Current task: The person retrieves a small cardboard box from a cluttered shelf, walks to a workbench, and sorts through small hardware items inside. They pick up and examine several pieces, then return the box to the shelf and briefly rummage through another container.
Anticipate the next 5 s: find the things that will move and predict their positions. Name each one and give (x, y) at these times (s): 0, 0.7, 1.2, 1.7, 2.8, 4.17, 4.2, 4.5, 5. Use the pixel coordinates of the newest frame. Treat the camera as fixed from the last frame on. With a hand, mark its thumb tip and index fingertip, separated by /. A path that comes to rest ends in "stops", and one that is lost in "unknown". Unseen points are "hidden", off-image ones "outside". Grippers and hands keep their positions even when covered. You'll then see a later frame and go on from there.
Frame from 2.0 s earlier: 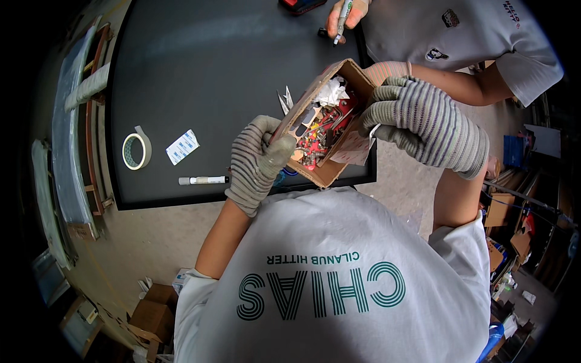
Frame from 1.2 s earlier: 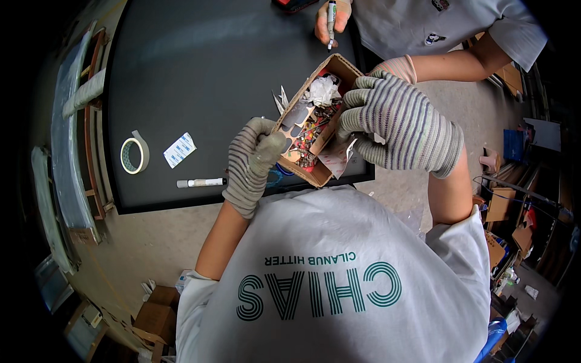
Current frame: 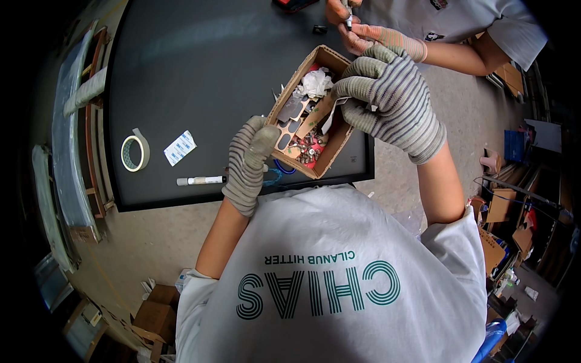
small open cardboard box of hardware: (310, 113) (313, 111) (308, 110) (166, 107) (239, 141) (488, 161) (487, 165) (493, 186) (506, 177)
white adhesive sheet with red print: (333, 113) (338, 88) (350, 83) (158, 98) (241, 132) (489, 161) (489, 165) (494, 187) (506, 178)
crumpled white tissue: (316, 83) (310, 73) (302, 79) (328, 106) (328, 106) hidden hidden hidden hidden
left hand: (269, 127)/(274, 125) (265, 129)/(266, 118) (263, 125)/(271, 124) (140, 150)/(148, 132) (211, 174)/(218, 157) (487, 158)/(482, 158) (487, 160)/(482, 160) (496, 178)/(490, 180) (508, 175)/(504, 174)
right hand: (348, 108)/(341, 89) (368, 87)/(359, 71) (381, 97)/(376, 76) (388, 119)/(389, 103) (331, 208)/(336, 195) (457, 217)/(456, 219) (455, 218)/(453, 221) (470, 213)/(466, 215) (504, 199)/(499, 199)

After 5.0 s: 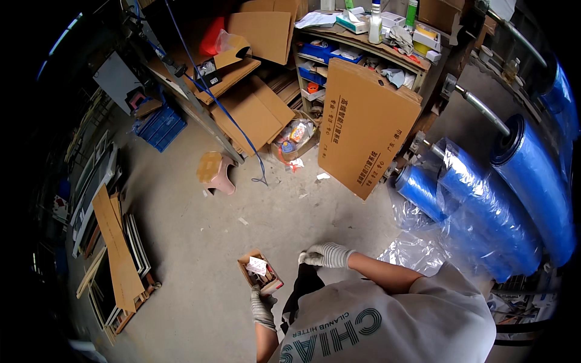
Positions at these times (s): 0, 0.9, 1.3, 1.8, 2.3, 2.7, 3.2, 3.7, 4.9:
small open cardboard box of hardware: (260, 272) (285, 129) (315, 113) hidden hidden hidden hidden hidden hidden
white adhesive sheet with red print: (257, 266) (285, 125) (316, 110) hidden hidden hidden hidden hidden hidden
stack of flattened cardboard boxes: (365, 127) (365, 127) (365, 127) (365, 127) (365, 127) (368, 115) (370, 121) (369, 118) (365, 127)
small dark oval pad: hidden (382, 84) (382, 84) (382, 84) (382, 84) (381, 93) (421, 65) hidden hidden
left hand: (257, 283)/(264, 283) (279, 132)/(282, 140) (310, 114)/(309, 120) (324, 108)/(326, 111) (309, 113)/(311, 113) (356, 80)/(361, 67) (360, 91)/(368, 72) (361, 92)/(368, 73) (357, 98)/(361, 84)
right hand: (308, 262)/(311, 255) (322, 130)/(320, 130) (316, 165)/(321, 170) (308, 169)/(312, 177) (367, 91)/(373, 89) (381, 93)/(384, 94) (418, 65)/(424, 66) (383, 81)/(399, 74) (373, 82)/(374, 76)

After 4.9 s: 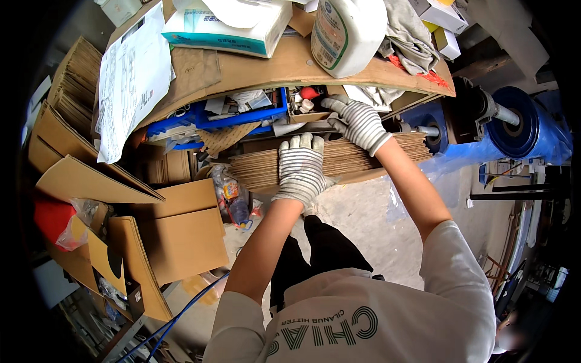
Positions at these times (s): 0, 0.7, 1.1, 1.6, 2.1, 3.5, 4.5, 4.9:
stack of flattened cardboard boxes: (327, 159) (327, 163) (325, 162) (328, 164) (327, 173) stops
left hand: (335, 181)/(316, 140) (334, 179)/(316, 142) (335, 176)/(319, 139) (323, 163)/(318, 141) (335, 182)/(317, 149) stops
right hand: (334, 121)/(327, 104) (316, 111)/(316, 107) (304, 105)/(304, 103) (346, 96)/(336, 95) (323, 129)/(317, 129) (314, 127)/(310, 116) (303, 120)/(308, 114) (304, 127)/(300, 123)

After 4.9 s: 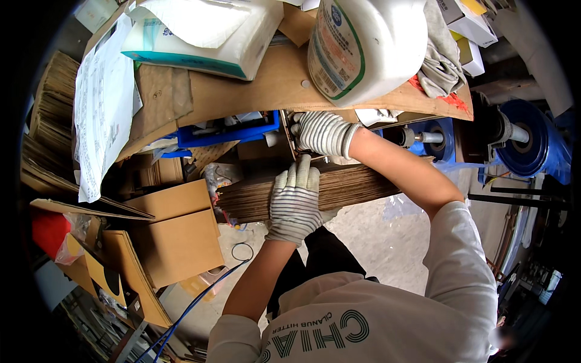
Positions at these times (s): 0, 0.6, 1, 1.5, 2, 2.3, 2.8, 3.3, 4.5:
right hand: (299, 141)/(295, 134) (315, 139)/(313, 135) (362, 111)/(346, 118) (327, 143)/(324, 139) (321, 125)/(321, 116) (341, 129)/(331, 120) (338, 146)/(338, 143) (320, 91)/(315, 80) (306, 116)/(304, 113)

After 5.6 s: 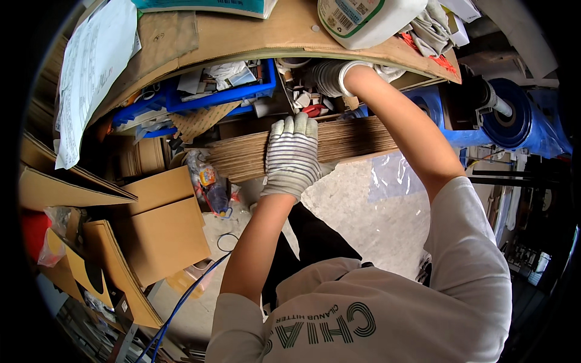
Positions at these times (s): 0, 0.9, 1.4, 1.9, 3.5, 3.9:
stack of flattened cardboard boxes: (318, 145) (309, 147) (308, 148) (310, 145) (323, 121) (336, 121)
small metal hardware piece: hidden hidden hidden hidden (377, 128) (438, 195)
left hand: (313, 150)/(304, 126) (307, 146)/(301, 124) (320, 161)/(301, 124) (316, 158)/(301, 124) (309, 132)/(276, 79) (300, 124)/(279, 74)
right hand: (299, 86)/(297, 85) (290, 84)/(288, 78) (289, 88)/(286, 82) (281, 77)/(282, 73) (395, 101)/(357, 101) (461, 193)/(438, 169)

